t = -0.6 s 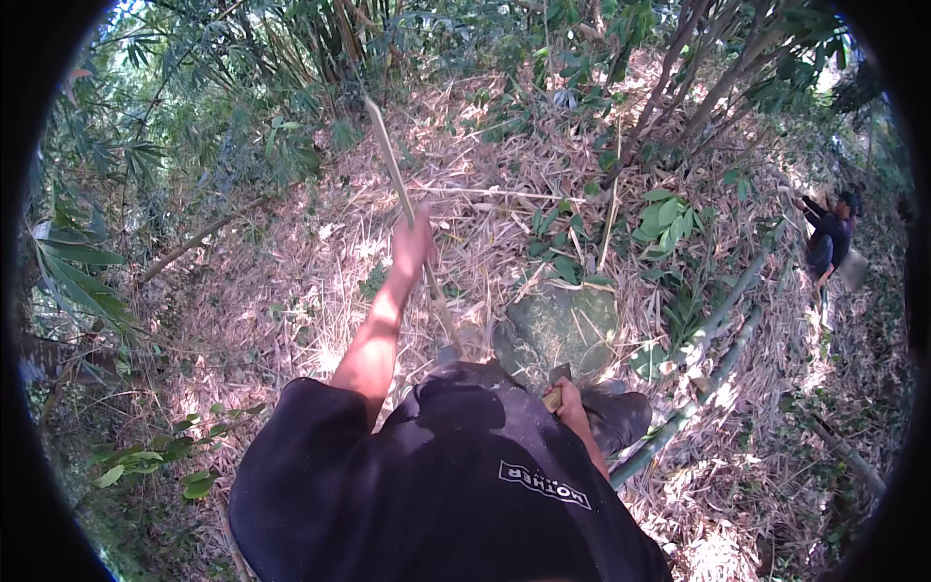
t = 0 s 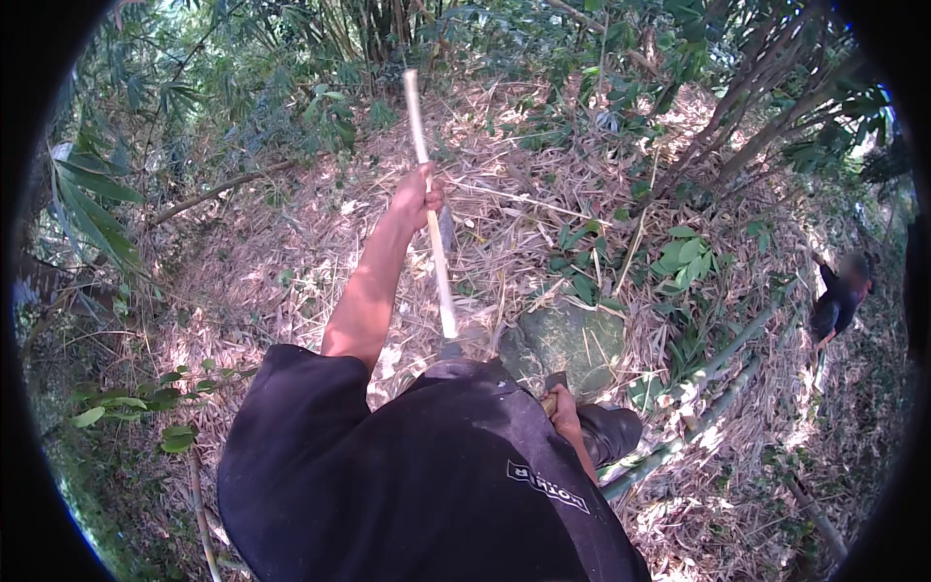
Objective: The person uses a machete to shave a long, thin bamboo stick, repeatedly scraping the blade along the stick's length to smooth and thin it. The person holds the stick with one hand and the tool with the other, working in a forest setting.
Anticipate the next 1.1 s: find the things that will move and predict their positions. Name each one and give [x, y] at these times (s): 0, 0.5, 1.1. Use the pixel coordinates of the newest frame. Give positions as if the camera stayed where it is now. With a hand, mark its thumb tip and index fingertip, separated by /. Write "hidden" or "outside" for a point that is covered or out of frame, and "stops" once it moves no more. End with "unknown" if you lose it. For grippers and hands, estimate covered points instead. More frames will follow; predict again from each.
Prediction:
long thin bamboo stick: [431, 204] [409, 251] [426, 245]
left hand: [430, 165]/[432, 174] [413, 218]/[414, 236] [432, 243]/[435, 245]

